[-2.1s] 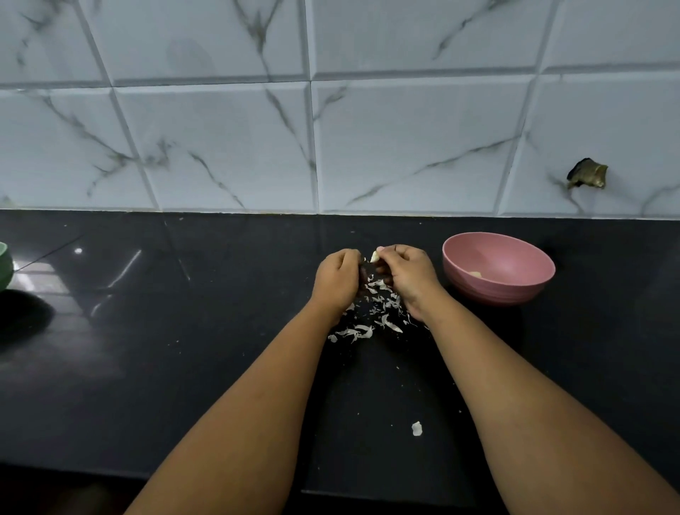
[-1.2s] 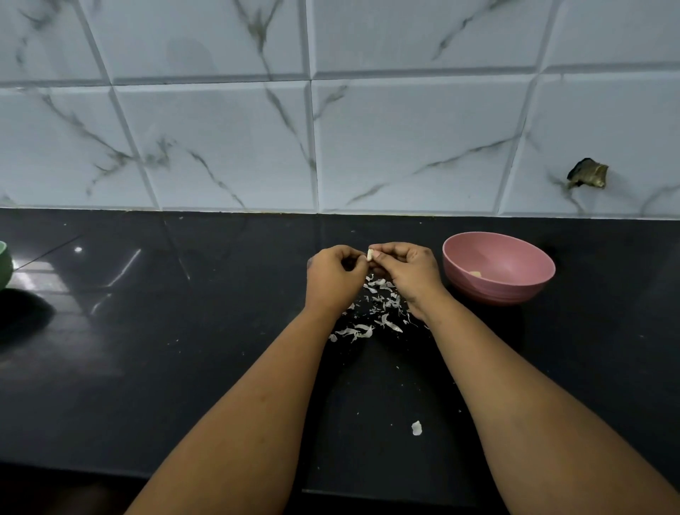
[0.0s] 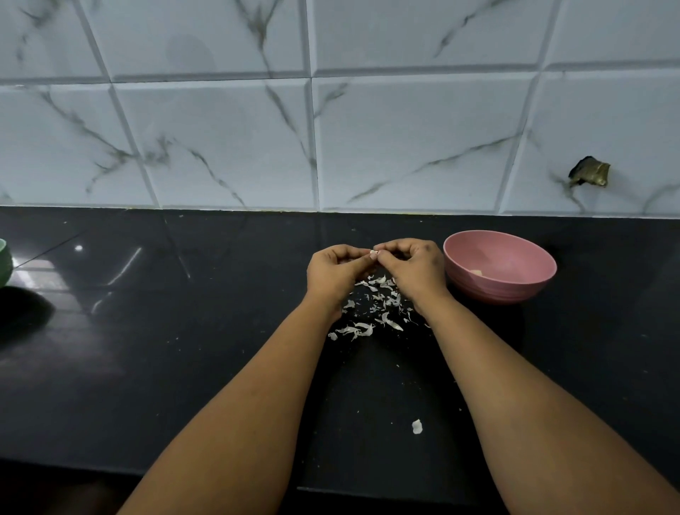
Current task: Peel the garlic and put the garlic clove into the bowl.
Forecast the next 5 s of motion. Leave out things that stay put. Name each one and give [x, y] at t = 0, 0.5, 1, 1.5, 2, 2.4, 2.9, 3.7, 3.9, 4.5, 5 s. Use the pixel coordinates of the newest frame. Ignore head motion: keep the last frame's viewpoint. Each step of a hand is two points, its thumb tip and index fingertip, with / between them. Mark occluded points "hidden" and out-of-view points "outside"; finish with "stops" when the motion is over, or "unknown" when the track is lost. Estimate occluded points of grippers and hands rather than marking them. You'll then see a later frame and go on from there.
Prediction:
left hand: [376, 258]/[373, 257] [367, 255]/[367, 255] [366, 255]/[367, 256] [369, 258]/[369, 260] [363, 254]/[367, 250] [359, 254]/[363, 250] [364, 253]/[367, 249] [360, 253]/[368, 245] [363, 253]/[366, 244] [363, 262]/[362, 247] [369, 256]/[361, 251]
right hand: [374, 252]/[374, 249] [373, 250]/[372, 252] [377, 249]/[373, 253] [373, 253]/[373, 260] [377, 246]/[372, 255] [375, 249]/[377, 258] [367, 249]/[369, 254] [377, 238]/[378, 258] [364, 253]/[371, 250] [385, 258]/[370, 243] [373, 255]/[367, 249]

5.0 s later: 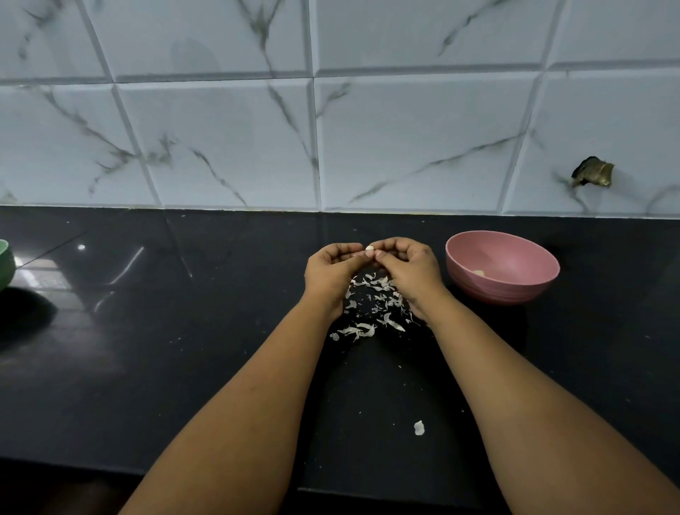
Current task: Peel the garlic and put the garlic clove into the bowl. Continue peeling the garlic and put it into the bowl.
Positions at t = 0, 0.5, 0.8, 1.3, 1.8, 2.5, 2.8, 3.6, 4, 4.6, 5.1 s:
left hand: [371, 257]/[363, 251] [369, 264]/[369, 250] [375, 251]/[370, 252] [366, 255]/[370, 258] [371, 256]/[363, 281] [340, 248]/[338, 259] [329, 252]/[331, 254] [334, 272]/[328, 254] [335, 274]/[339, 272] [322, 251]/[325, 255] [342, 264]/[344, 266]
right hand: [375, 255]/[370, 250] [376, 249]/[372, 247] [376, 251]/[372, 251] [376, 254]/[373, 253] [377, 259]/[377, 265] [476, 252]/[472, 235] [382, 319]/[390, 305] [363, 294]/[362, 271] [376, 283]/[370, 284] [393, 266]/[391, 261] [396, 288]/[390, 286]

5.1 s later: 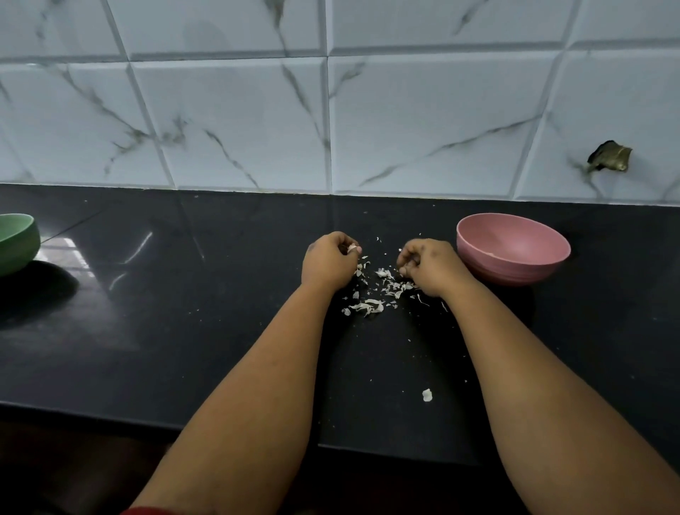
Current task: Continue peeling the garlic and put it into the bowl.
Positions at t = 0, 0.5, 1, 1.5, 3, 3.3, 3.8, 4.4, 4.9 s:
garlic clove with papery skin: hidden hidden [398, 249] [397, 250] [386, 236] [388, 237] [384, 242] [385, 238] [388, 246]
left hand: [354, 244]/[356, 246] [339, 251]/[344, 251] [345, 243]/[345, 246] [365, 254]/[356, 252] [368, 238]/[374, 249] [380, 239]/[372, 252] [381, 240]/[381, 242] [367, 228]/[370, 250] [365, 236]/[370, 250]
right hand: [407, 268]/[401, 266] [404, 259]/[392, 255] [403, 244]/[398, 251] [398, 253]/[393, 245] [388, 237]/[385, 233] [390, 237]/[387, 237] [384, 239]/[388, 243] [384, 236]/[390, 239] [390, 244]/[387, 244]

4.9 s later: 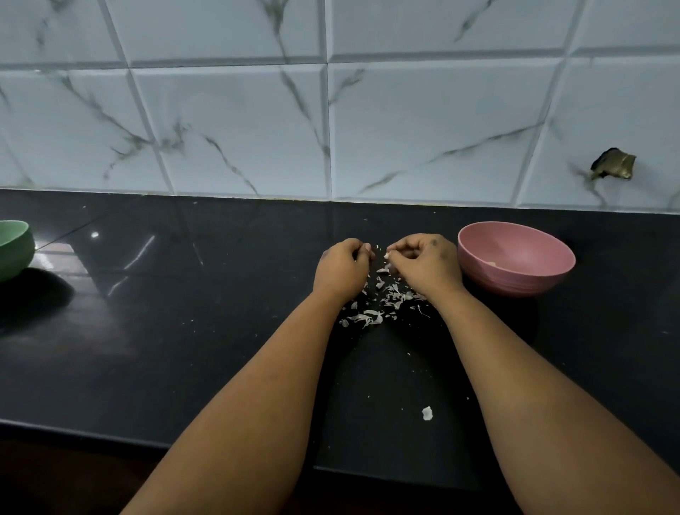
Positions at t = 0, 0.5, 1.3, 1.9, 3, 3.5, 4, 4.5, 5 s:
garlic clove with papery skin: [388, 255] [387, 251] [380, 244] [383, 245] [386, 240] [386, 245] [383, 243] [376, 243] [376, 244]
left hand: [364, 244]/[369, 259] [362, 245]/[359, 252] [376, 239]/[378, 245] [375, 241]/[380, 245] [384, 237]/[381, 241] [385, 245]/[385, 246] [383, 244]/[388, 248] [377, 241]/[382, 248] [376, 244]/[384, 251]
right hand: [390, 253]/[386, 253] [398, 247]/[393, 251] [382, 240]/[382, 245] [387, 245]/[384, 247] [385, 239]/[384, 235] [385, 246]/[398, 234] [401, 240]/[395, 230] [415, 247]/[399, 248] [380, 246]/[376, 242]

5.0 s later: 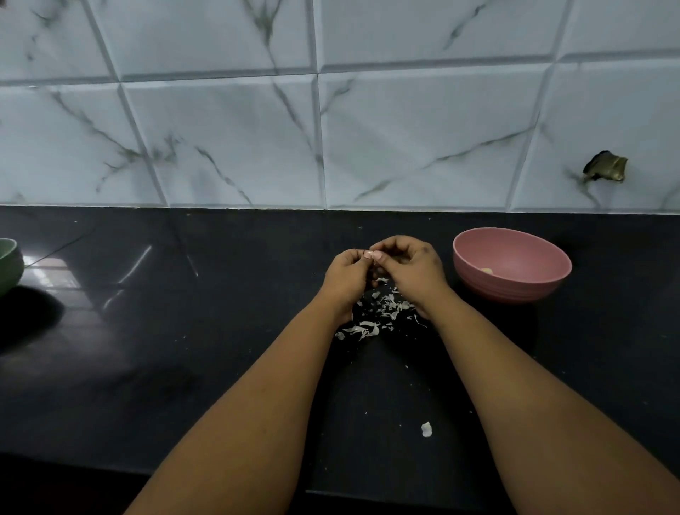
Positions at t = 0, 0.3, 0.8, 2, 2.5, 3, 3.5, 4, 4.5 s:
left hand: [371, 254]/[379, 260] [378, 253]/[384, 258] [368, 257]/[378, 262] [374, 257]/[376, 259] [368, 255]/[373, 262] [374, 246]/[385, 257] [377, 248]/[379, 260] [361, 255]/[367, 271] [370, 263]/[373, 254]
right hand: [375, 256]/[371, 252] [383, 251]/[381, 243] [378, 255]/[375, 252] [379, 258]/[377, 252] [376, 258]/[374, 253] [382, 246]/[377, 243] [377, 248]/[371, 246] [380, 251]/[379, 246] [382, 259]/[383, 244]

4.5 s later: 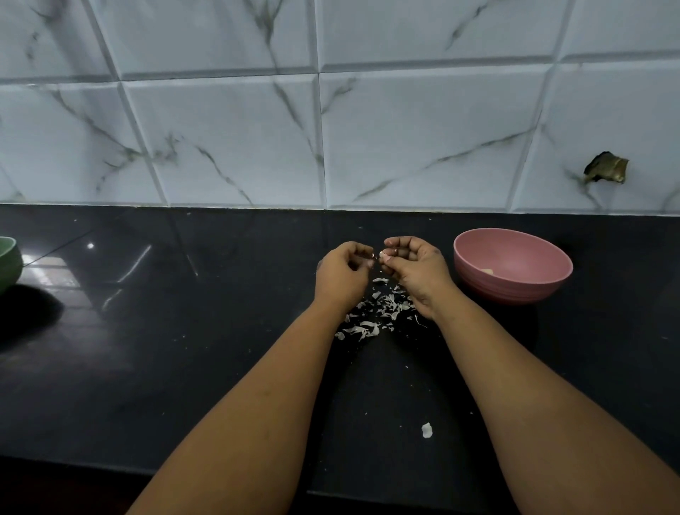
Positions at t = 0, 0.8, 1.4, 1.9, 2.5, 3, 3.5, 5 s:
left hand: [371, 263]/[373, 254] [374, 253]/[381, 252] [373, 253]/[374, 244] [369, 253]/[371, 245] [365, 242]/[364, 260] [378, 247]/[375, 249] stops
right hand: [382, 260]/[384, 244] [383, 254]/[392, 243] [385, 252]/[385, 245] [372, 254]/[374, 246] [374, 254]/[379, 248] [383, 248]/[379, 249] [377, 250]/[376, 251] [388, 246]/[387, 239]

